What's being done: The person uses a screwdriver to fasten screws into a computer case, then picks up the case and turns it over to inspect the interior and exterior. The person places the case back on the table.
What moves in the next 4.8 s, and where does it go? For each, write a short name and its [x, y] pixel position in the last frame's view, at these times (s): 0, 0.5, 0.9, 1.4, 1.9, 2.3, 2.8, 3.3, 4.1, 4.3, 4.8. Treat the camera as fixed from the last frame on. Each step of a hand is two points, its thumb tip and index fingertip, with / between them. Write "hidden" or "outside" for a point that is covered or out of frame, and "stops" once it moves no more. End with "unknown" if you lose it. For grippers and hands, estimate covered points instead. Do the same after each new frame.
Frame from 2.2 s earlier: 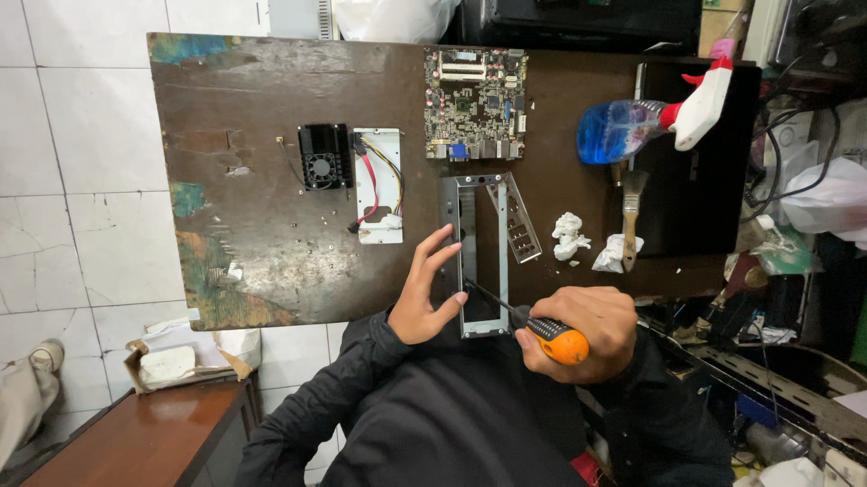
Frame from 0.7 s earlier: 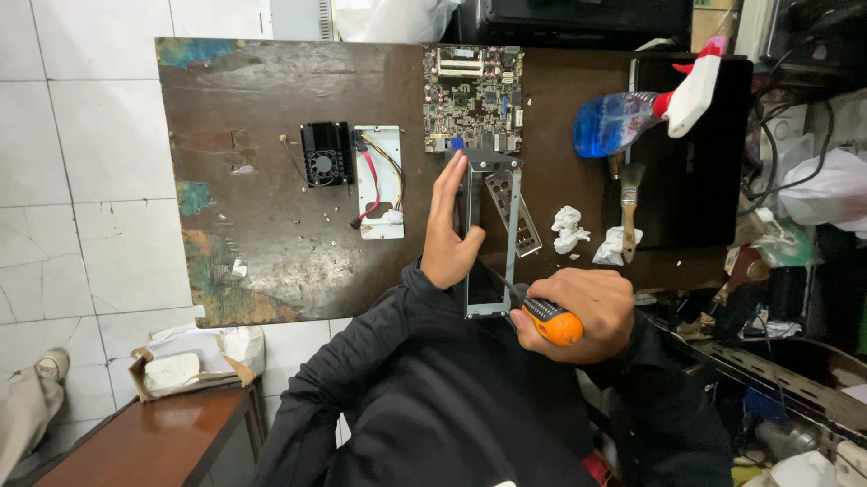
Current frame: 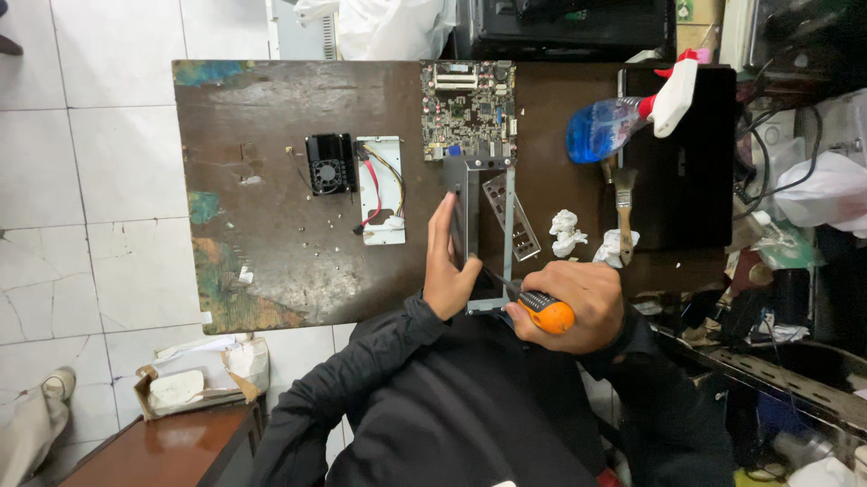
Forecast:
small metal computer case: [480, 233] [463, 242] [456, 231] [451, 226] [452, 216] [450, 202] [448, 197] [451, 199] [449, 200] [451, 208] [451, 224]
long screwdriver with orange and black handle: [528, 302] [516, 318] [491, 305] [486, 289] [485, 271] [475, 259] [479, 255] [479, 265] [486, 259] [488, 263] [492, 272]
left hand: [475, 258]/[453, 195] [451, 267]/[436, 206] [444, 250]/[430, 184] [470, 296]/[481, 270] [474, 290]/[496, 258] [452, 282]/[475, 239] [476, 281]/[490, 247] [474, 297]/[485, 250] [478, 288]/[481, 258] [482, 289]/[487, 263] [487, 287]/[486, 260]
right hand: [510, 303]/[522, 293] [495, 327]/[508, 314] [468, 314]/[492, 297] [452, 296]/[486, 283] [515, 295]/[485, 289] [462, 282]/[487, 250] [465, 301]/[500, 253] [459, 291]/[516, 287] [454, 297]/[515, 265] [503, 295]/[493, 268] [509, 321]/[487, 274]

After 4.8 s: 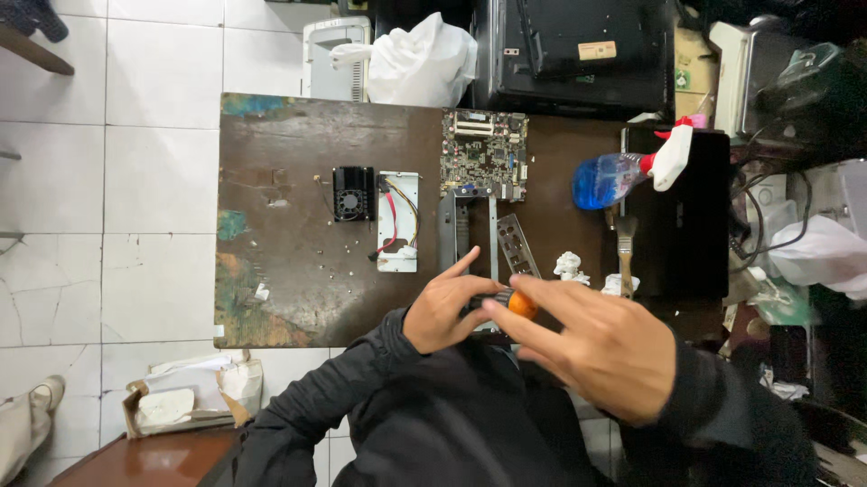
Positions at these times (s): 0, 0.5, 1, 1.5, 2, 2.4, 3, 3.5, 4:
small metal computer case: [469, 257] [469, 260] [471, 257] [468, 253] [469, 260] [469, 263] [469, 265] [471, 268] [484, 268]
long screwdriver with orange and black handle: [507, 302] [501, 330] [503, 323] [497, 310] [502, 311] [491, 317] [488, 314] [489, 319] [490, 321]
left hand: [499, 316]/[499, 292] [506, 326]/[498, 303] [510, 341]/[503, 304] [507, 326]/[500, 290] [498, 323]/[498, 294] [498, 327]/[494, 298] [501, 326]/[492, 287] [496, 330]/[492, 302] [488, 333]/[488, 288]
right hand: [520, 348]/[502, 303] [483, 353]/[510, 319] [482, 349]/[524, 322] [487, 331]/[515, 307] [500, 333]/[505, 318] [480, 333]/[510, 315] [493, 336]/[512, 307] [492, 339]/[518, 321] [494, 345]/[511, 320]

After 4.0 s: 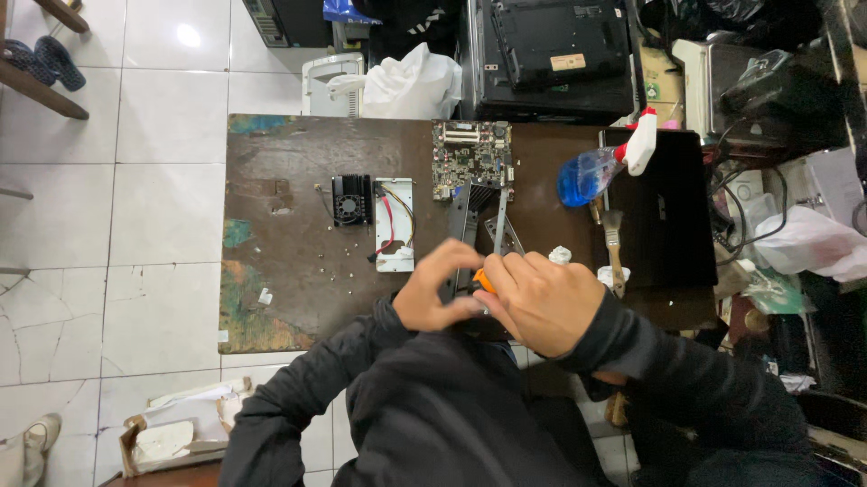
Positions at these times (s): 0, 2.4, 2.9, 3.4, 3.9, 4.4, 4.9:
small metal computer case: [474, 238] [469, 252] [454, 252] [454, 252] [456, 251] [456, 252] [464, 270]
long screwdriver with orange and black handle: [481, 280] [766, 223] [552, 258] [542, 247] stops
crumpled white tissue: [558, 256] [558, 256] [558, 256] [558, 256] [558, 256] [578, 259] [578, 259]
left hand: [481, 297]/[479, 258] [461, 248]/[435, 192] [440, 260]/[423, 207] [444, 261]/[426, 206] [443, 260]/[425, 206] [446, 263]/[427, 207] [431, 293]/[414, 218]
right hand: [485, 298]/[500, 274] [804, 333]/[793, 343] [562, 317]/[566, 316] [540, 295]/[562, 291] [563, 291]/[576, 270] [577, 273]/[578, 246] [531, 274]/[518, 246]

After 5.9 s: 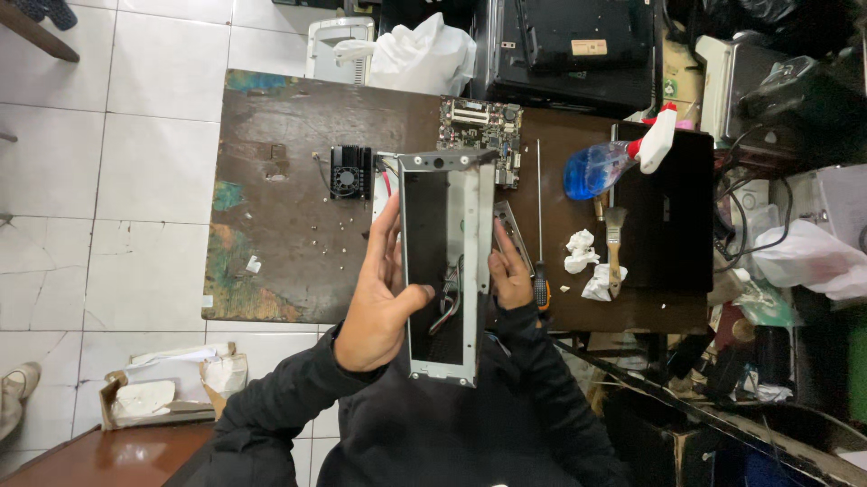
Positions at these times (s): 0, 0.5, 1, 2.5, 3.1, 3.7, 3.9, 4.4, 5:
small metal computer case: [448, 264] [487, 233] [484, 253] [431, 241] [447, 258] [452, 251] [460, 250] [493, 278] [509, 284]
left hand: [433, 292]/[400, 192] [463, 263]/[446, 154] [460, 286]/[457, 180] [401, 263]/[384, 189] [420, 274]/[409, 201] [397, 254]/[398, 197] [387, 234]/[393, 195] [470, 320]/[454, 233] [493, 305]/[483, 235]
right hand: [492, 257]/[497, 227] [462, 275]/[495, 219] [474, 273]/[515, 220] [463, 276]/[496, 216] [477, 269]/[528, 216] [506, 280]/[504, 265] [521, 282]/[530, 260] [535, 257]/[542, 252] [525, 270]/[533, 262]

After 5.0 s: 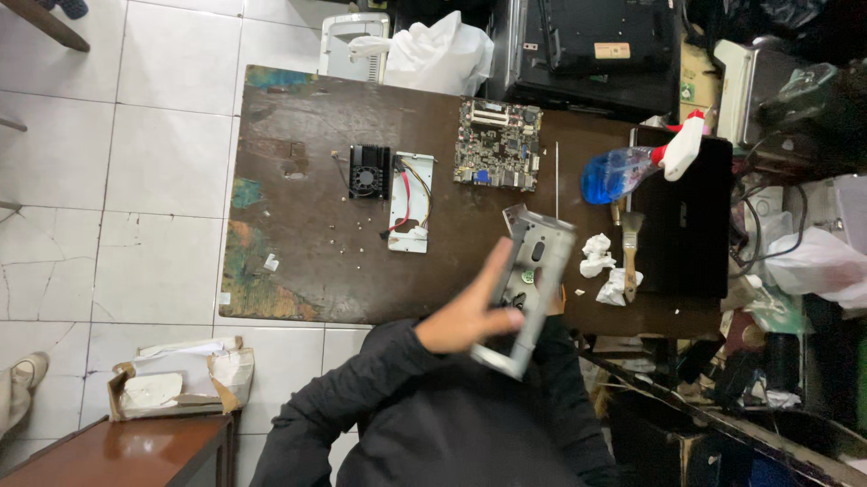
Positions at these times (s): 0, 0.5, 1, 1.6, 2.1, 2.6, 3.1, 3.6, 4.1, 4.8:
small metal computer case: [526, 291] [475, 276] [441, 284] [482, 270] [492, 264] [488, 265] [494, 267] stops
metal I/O shield plate: [513, 216] [513, 216] [522, 235] [586, 256] [477, 263] [459, 263] [461, 264] [446, 260] stops
left hand: [518, 315]/[506, 244] [444, 276]/[417, 232] [402, 288]/[387, 242] [452, 275]/[427, 225] [495, 280]/[452, 224] [501, 286]/[456, 227] [476, 259]/[468, 228] [480, 262]/[473, 229] [480, 264]/[473, 228] [476, 268]/[474, 230]
right hand: [538, 276]/[546, 267] [507, 286]/[525, 268] [515, 262]/[537, 229] [572, 254]/[579, 257] [489, 264]/[488, 253] [501, 263]/[500, 245] [513, 258]/[507, 242] [513, 263]/[508, 244] [514, 262]/[502, 247] [513, 267]/[502, 250]

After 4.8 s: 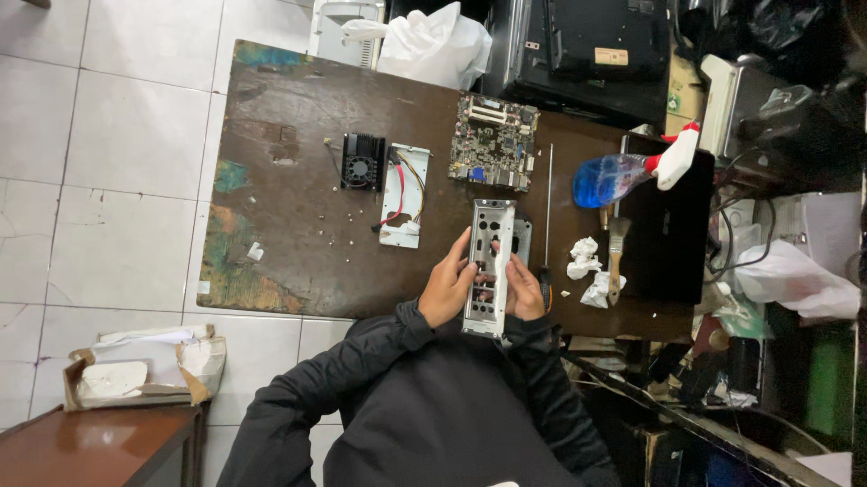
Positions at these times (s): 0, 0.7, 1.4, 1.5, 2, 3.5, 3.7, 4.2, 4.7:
small metal computer case: [492, 268] [488, 274] [486, 287] stops
metal I/O shield plate: [488, 265] [483, 274] [485, 287] [484, 285] [491, 291] [485, 291] stops
left hand: [473, 266]/[473, 228] [471, 260]/[471, 232] [472, 228]/[482, 207] [474, 221]/[492, 210] [495, 241]/[491, 223] [478, 268]/[471, 218] [475, 268]/[471, 225] stops
right hand: [508, 266]/[497, 248] [498, 276]/[492, 255] [503, 288]/[493, 267] [492, 295]/[491, 268] [478, 310]/[493, 284] [497, 302]/[498, 292] [496, 303]/[499, 289] [499, 297]/[499, 278] [496, 295]/[505, 274]

